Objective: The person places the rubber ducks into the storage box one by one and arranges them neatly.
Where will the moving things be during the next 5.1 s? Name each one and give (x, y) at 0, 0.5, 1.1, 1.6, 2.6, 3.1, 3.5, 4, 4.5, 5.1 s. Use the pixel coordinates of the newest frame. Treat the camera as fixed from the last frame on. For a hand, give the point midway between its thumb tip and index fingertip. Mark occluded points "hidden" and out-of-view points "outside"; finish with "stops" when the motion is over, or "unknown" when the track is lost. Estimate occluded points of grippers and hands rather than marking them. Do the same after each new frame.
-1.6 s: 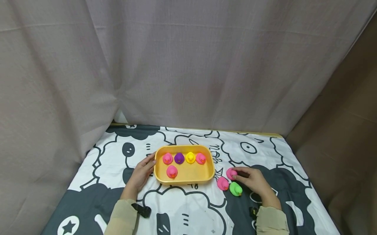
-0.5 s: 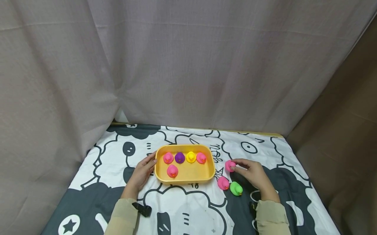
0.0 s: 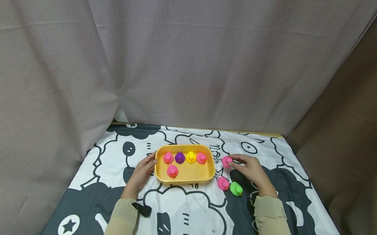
pink rubber duck: (227, 162) (221, 158) (208, 159) (195, 168) (185, 171) stops
right hand: (233, 159) (227, 156) (214, 158) (201, 165) (191, 169) stops

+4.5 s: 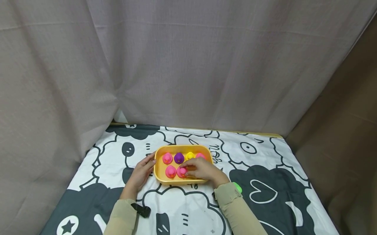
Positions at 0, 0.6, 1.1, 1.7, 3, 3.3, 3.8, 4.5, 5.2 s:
right hand: (189, 170) (189, 170) (189, 170) (189, 166) (225, 163) (228, 173) (230, 179) stops

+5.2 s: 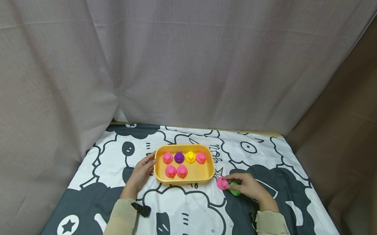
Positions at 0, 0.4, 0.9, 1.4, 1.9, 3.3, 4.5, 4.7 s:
pink rubber duck: (223, 183) (223, 183) (222, 166) (198, 166) (194, 170) stops
right hand: (230, 182) (230, 181) (230, 165) (204, 164) (199, 168) (218, 165) (240, 187) (241, 187)

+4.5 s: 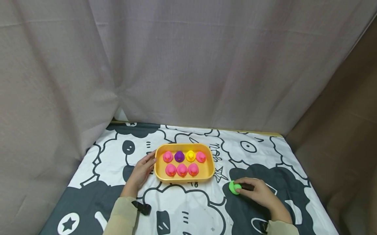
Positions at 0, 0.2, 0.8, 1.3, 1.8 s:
green rubber duck: (235, 187) (235, 188) (235, 188) (230, 170) (208, 159)
right hand: (240, 186) (241, 186) (241, 186) (236, 168) (215, 159)

